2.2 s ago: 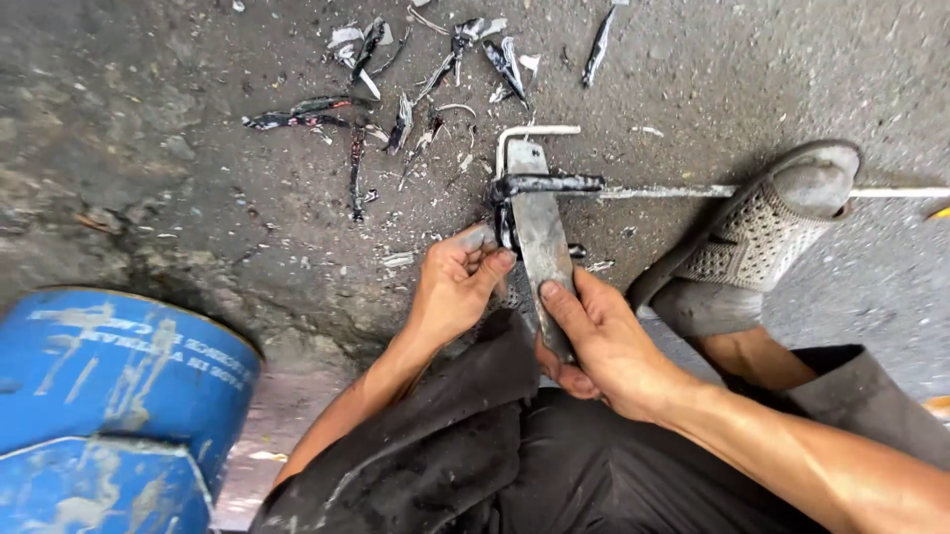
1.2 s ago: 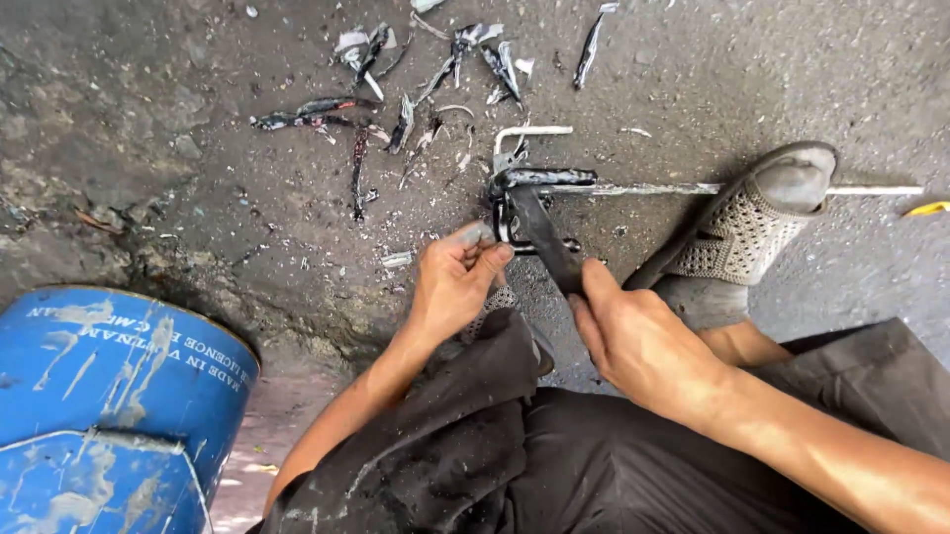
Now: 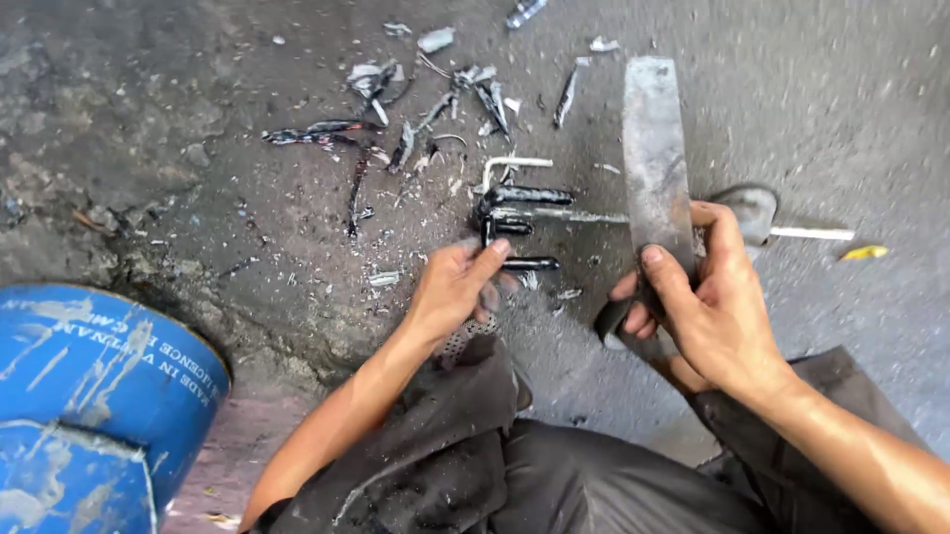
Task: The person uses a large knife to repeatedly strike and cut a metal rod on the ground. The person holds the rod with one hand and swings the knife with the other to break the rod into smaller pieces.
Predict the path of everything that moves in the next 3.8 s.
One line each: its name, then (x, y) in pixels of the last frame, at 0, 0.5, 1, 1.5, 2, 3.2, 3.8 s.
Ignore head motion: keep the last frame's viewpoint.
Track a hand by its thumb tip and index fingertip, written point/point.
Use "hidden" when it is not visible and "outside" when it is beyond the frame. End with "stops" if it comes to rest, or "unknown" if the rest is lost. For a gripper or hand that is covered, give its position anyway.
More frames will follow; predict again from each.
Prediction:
large rusty flat knife: (661, 200) (670, 217) (584, 241) (451, 275) (430, 266) (434, 247) (431, 234)
pronged metal rod with black coating: (549, 215) (529, 235) (491, 202) stops
left hand: (502, 245)/(507, 260) (476, 254)/(475, 255) (417, 233)/(419, 237) (333, 263)/(408, 278) (405, 255)/(422, 275) (409, 223)/(422, 241) (396, 192)/(423, 221)
right hand: (649, 255)/(667, 221) (670, 276)/(685, 256) (604, 297)/(611, 277) (473, 312)/(482, 245) (453, 313)/(474, 241) (453, 276)/(493, 242) (437, 262)/(489, 236)

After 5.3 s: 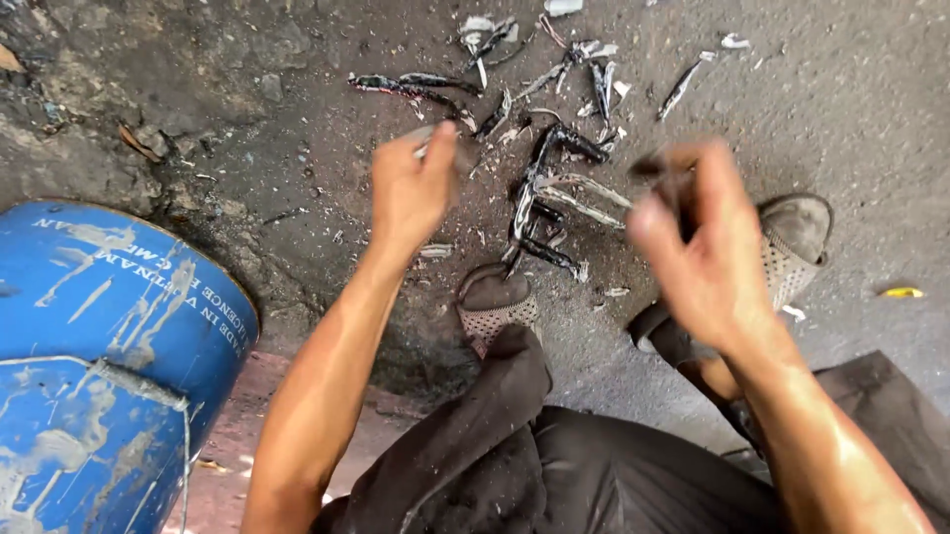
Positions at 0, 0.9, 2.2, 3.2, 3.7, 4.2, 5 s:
large rusty flat knife: (564, 163) (508, 251) (502, 238) (503, 222) (491, 202) (508, 181) (504, 244)
left hand: (466, 139)/(462, 178) (467, 237)/(475, 278) (466, 201)/(487, 235) (469, 182)/(492, 205) (471, 161)/(488, 180) (491, 126)/(490, 176) (498, 236)/(495, 289)
right hand: (648, 189)/(670, 165) (534, 294)/(575, 252) (516, 275)/(587, 238) (529, 270)/(592, 245) (521, 249)/(580, 223) (529, 238)/(582, 212) (586, 286)/(577, 258)

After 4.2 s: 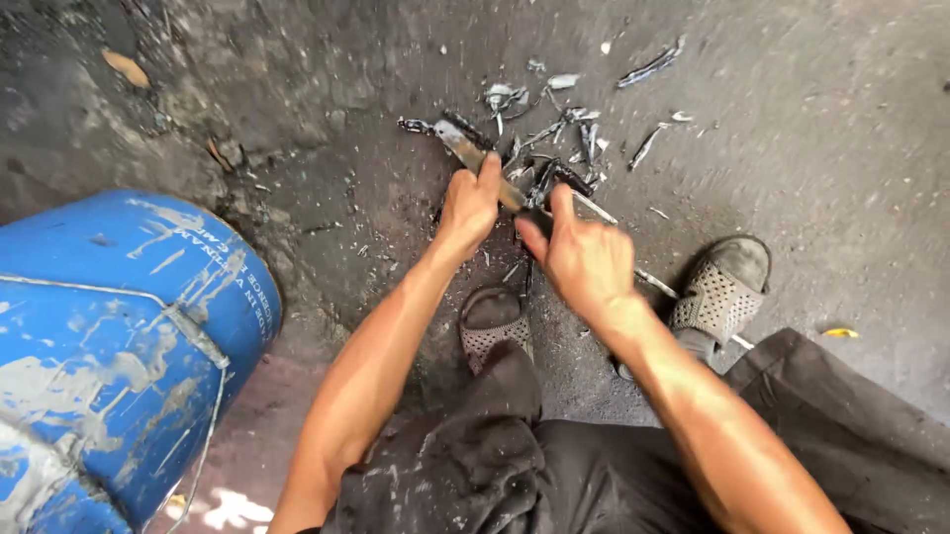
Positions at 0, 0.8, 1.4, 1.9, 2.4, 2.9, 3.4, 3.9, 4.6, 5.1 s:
large rusty flat knife: (505, 187) (500, 234) (499, 239) (496, 246) (502, 228) (535, 201) (511, 213) (507, 202) (605, 142) (547, 172)
left hand: (492, 150)/(486, 194) (497, 221)/(491, 270) (495, 228)/(480, 269) (489, 235)/(472, 275) (498, 217)/(483, 256) (508, 175)/(497, 220) (497, 182)/(490, 225) (495, 173)/(496, 205) (531, 176)/(532, 155) (499, 217)/(509, 234)
right hand: (521, 222)/(562, 202) (563, 276)/(556, 251) (560, 277)/(560, 265) (558, 273)/(559, 259) (530, 278)/(564, 228) (550, 239)/(579, 228) (535, 256)/(571, 244) (531, 248)/(574, 241) (607, 185)/(612, 161) (560, 239)/(571, 223)

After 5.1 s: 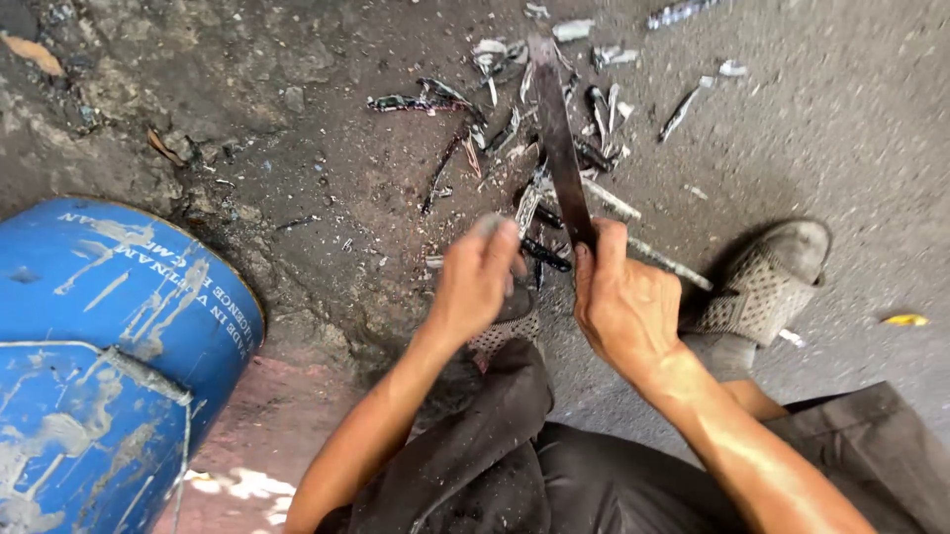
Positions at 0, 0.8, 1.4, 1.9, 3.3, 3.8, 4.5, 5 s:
large rusty flat knife: (564, 166) (563, 162) (696, 115) (647, 158) (549, 203) (535, 266) (513, 257) (510, 235)
left hand: (502, 224)/(517, 238) (530, 237)/(516, 260) (530, 210)/(511, 165) (512, 206)/(504, 206) (538, 265)/(527, 262) (479, 281)/(498, 308) (495, 239)/(497, 286) (488, 225)/(505, 271)
right hand: (578, 252)/(592, 233) (562, 248)/(588, 240) (672, 150)/(667, 162) (650, 248)/(661, 225) (596, 249)/(604, 228) (614, 293)/(578, 254) (582, 283)/(567, 248) (582, 264)/(573, 226)

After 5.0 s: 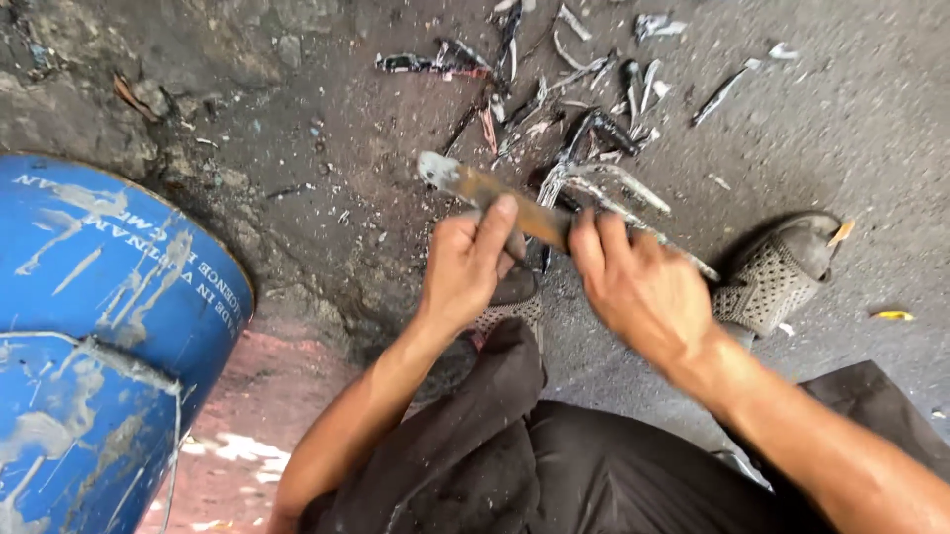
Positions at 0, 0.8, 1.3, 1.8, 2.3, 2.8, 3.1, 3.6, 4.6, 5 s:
large rusty flat knife: (522, 214) (543, 181) (727, 126) (640, 174) (612, 200) (559, 159) (540, 172) (534, 171) (520, 203) (523, 210)
left hand: (500, 201)/(515, 252) (505, 169)/(511, 219) (552, 172)/(569, 128) (500, 181)/(511, 186) (499, 176)/(518, 196) (545, 182)/(548, 133) (589, 173)/(561, 147) (579, 182)/(547, 171) (543, 283)/(532, 193) (546, 281)/(533, 196)
right hand: (598, 249)/(592, 208) (609, 227)/(608, 206) (697, 185)/(709, 183) (656, 254)/(661, 243) (650, 273)/(668, 267) (588, 198)/(627, 208) (565, 206)/(602, 215) (562, 199)/(599, 206) (547, 228)/(593, 227) (547, 233)/(595, 230)

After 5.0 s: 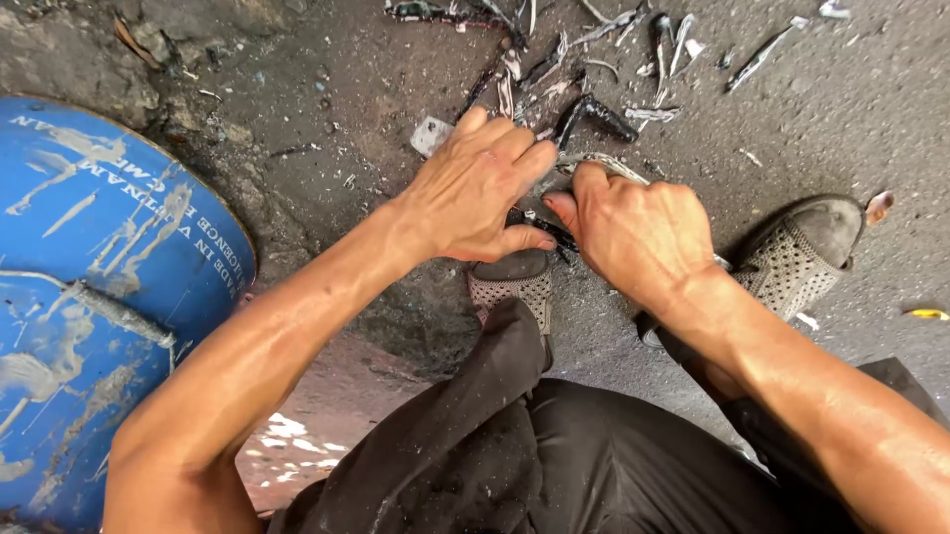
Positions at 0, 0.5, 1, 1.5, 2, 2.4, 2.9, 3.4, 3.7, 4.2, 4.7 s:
large rusty flat knife: (525, 178) (524, 182) (524, 191) (541, 218) (536, 206) (536, 207) (544, 201) (550, 209) (554, 209) (560, 214) (562, 221)
left hand: (546, 255)/(537, 163) (550, 258)/(538, 168) (552, 248)/(533, 171) (523, 254)/(507, 197) (512, 220)/(491, 216) (513, 214)/(490, 229) (518, 210)/(504, 216) (521, 216)/(509, 223) (525, 214)/(514, 220) (534, 215)/(516, 223) (538, 213)/(515, 223)
right hand: (549, 203)/(600, 202) (549, 206)/(601, 206) (545, 227)/(599, 215) (570, 225)/(616, 204) (553, 220)/(586, 172) (557, 205)/(596, 155) (554, 214)/(595, 162) (561, 219)/(607, 172) (569, 213)/(616, 174) (577, 219)/(613, 186) (575, 233)/(613, 198)

